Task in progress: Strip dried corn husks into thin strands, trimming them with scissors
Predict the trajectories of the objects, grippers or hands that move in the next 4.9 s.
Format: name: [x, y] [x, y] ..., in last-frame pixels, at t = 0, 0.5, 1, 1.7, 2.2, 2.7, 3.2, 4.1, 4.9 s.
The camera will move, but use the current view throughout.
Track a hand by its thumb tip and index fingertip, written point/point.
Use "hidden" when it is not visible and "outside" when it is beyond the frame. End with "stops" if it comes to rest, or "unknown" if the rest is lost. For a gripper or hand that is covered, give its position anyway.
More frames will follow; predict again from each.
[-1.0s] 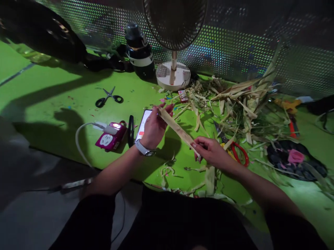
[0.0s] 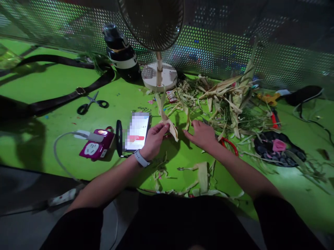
bunch of dried corn husk strips: [166, 119] [167, 121] [169, 122] [167, 121] [167, 121] [186, 118] [192, 121] [183, 121] [179, 122]
narrow curved corn husk strip: [188, 119] [187, 113] [173, 124] [173, 126] [174, 126] hidden hidden hidden hidden
left hand: [171, 124]/[172, 126] [173, 126]/[174, 128] [175, 130]/[175, 132] [174, 128]/[174, 128] [173, 128]/[172, 128] [179, 135]/[178, 131] [181, 138]/[182, 134] [180, 136]/[181, 138] [179, 135]/[180, 134]
right hand: [187, 130]/[192, 126] [191, 128]/[191, 128] [182, 143]/[180, 142] [183, 142]/[182, 143] [182, 142]/[182, 142] [183, 138]/[183, 137] [190, 125]/[193, 128] [218, 103]/[214, 107] [187, 129]/[191, 127]

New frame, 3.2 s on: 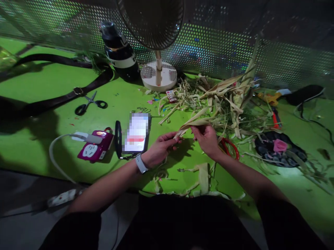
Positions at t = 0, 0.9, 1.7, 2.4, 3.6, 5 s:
bunch of dried corn husk strips: [192, 122] [184, 122] [179, 123] [180, 125] [185, 134] [191, 134]
left hand: [181, 139]/[182, 135] [180, 137]/[181, 139] [179, 136]/[180, 135] [181, 138]/[182, 138] [185, 141]/[188, 145] [188, 147]/[190, 150]
right hand: [190, 126]/[193, 128] [219, 103]/[215, 107] [188, 130]/[191, 128] [191, 130]/[191, 130] [183, 134]/[188, 135] [194, 122]/[197, 118]

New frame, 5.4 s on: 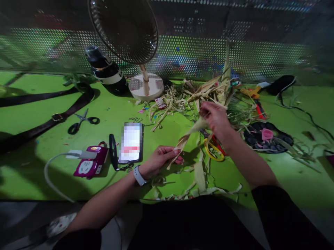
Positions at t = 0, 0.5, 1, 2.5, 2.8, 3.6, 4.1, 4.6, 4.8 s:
bunch of dried corn husk strips: [189, 135] [179, 144] [171, 155] [168, 118] [165, 116] [195, 117] [197, 118] stops
left hand: [180, 151]/[182, 155] [172, 148]/[175, 154] [159, 162]/[154, 164] [182, 133]/[189, 132] [173, 126]/[176, 131] [184, 139]/[186, 146] [180, 144]/[185, 153] [183, 149]/[189, 156] [183, 151]/[189, 157]
right hand: [203, 104]/[204, 104] [180, 147]/[175, 136] [179, 154]/[178, 165] [179, 135]/[181, 143] [174, 143]/[176, 148] [182, 133]/[183, 134] [184, 136]/[185, 139] [184, 142]/[184, 144] [185, 141]/[185, 144]

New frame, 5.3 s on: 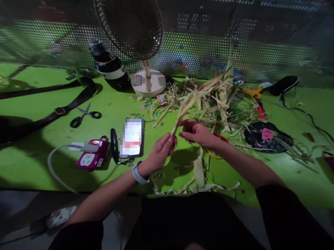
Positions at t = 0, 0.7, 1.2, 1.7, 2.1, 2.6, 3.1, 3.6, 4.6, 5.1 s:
bunch of dried corn husk strips: [185, 109] [166, 107] [166, 106] [164, 106] [166, 107] [167, 106] [168, 107] [168, 108] [204, 67] [204, 65]
thin green wire: hidden hidden hidden hidden hidden hidden hidden hidden [225, 126] [245, 114]
left hand: [174, 137]/[176, 145] [167, 127]/[167, 132] [167, 125]/[167, 130] [167, 125]/[166, 130] [167, 126]/[167, 130] [168, 127]/[167, 131] [168, 126]/[168, 131] [168, 128]/[169, 132] [199, 106]/[200, 114] [200, 99]/[197, 106]
right hand: [180, 134]/[178, 131] [214, 127]/[215, 129] [213, 117]/[211, 118] [214, 110]/[213, 111] [210, 95]/[207, 93] [227, 100]/[229, 101] unknown

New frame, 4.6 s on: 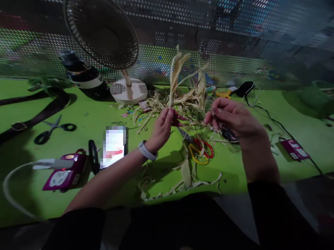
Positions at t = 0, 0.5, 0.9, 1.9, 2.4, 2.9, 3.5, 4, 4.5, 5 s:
bunch of dried corn husk strips: [175, 76] [176, 74] [134, 55] [88, 13] [173, 28] [177, 40] [180, 104] [177, 109] [180, 117] [180, 121]
thin green wire: [197, 124] [214, 113] [214, 113] [196, 117] [229, 80] [206, 99] [186, 117] [176, 126] [160, 123] [160, 124]
left hand: [175, 109]/[178, 116] [177, 103]/[175, 109] [139, 87]/[145, 93] [101, 37]/[111, 36] [164, 59]/[166, 71] [179, 83]/[183, 92] [169, 121]/[170, 127] [167, 125]/[164, 133] [169, 133]/[168, 138] [169, 139]/[172, 142]
right hand: [213, 111]/[213, 114] [221, 108]/[224, 109] [227, 100]/[223, 101] [201, 116]/[202, 116] [247, 52]/[258, 56] [223, 50]/[226, 59] [201, 98]/[204, 100] [187, 125]/[188, 124] [164, 129]/[167, 134] [165, 133]/[168, 136]

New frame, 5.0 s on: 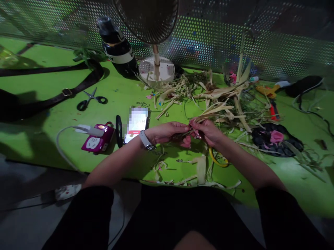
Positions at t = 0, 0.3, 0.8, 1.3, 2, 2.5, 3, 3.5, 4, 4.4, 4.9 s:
bunch of dried corn husk strips: [210, 114] [209, 115] [210, 115] [213, 114] [232, 156] [210, 110] [195, 78] [180, 79] [242, 98] [202, 82] [189, 92]
thin green wire: [185, 112] [185, 113] [186, 114] [186, 111] [191, 113] [186, 111] [187, 114] [189, 113] [193, 115] [197, 117] [190, 118]
left hand: [192, 131]/[194, 135] [193, 130]/[189, 134] [194, 137]/[195, 139] [190, 129]/[187, 134] [199, 156]/[192, 167] unknown
right hand: [190, 123]/[191, 127] [189, 123]/[190, 125] [190, 124]/[191, 127] [192, 121]/[193, 125] [248, 102]/[248, 104] [198, 121]/[197, 125] [209, 122]/[204, 129] [244, 115]/[236, 117] unknown

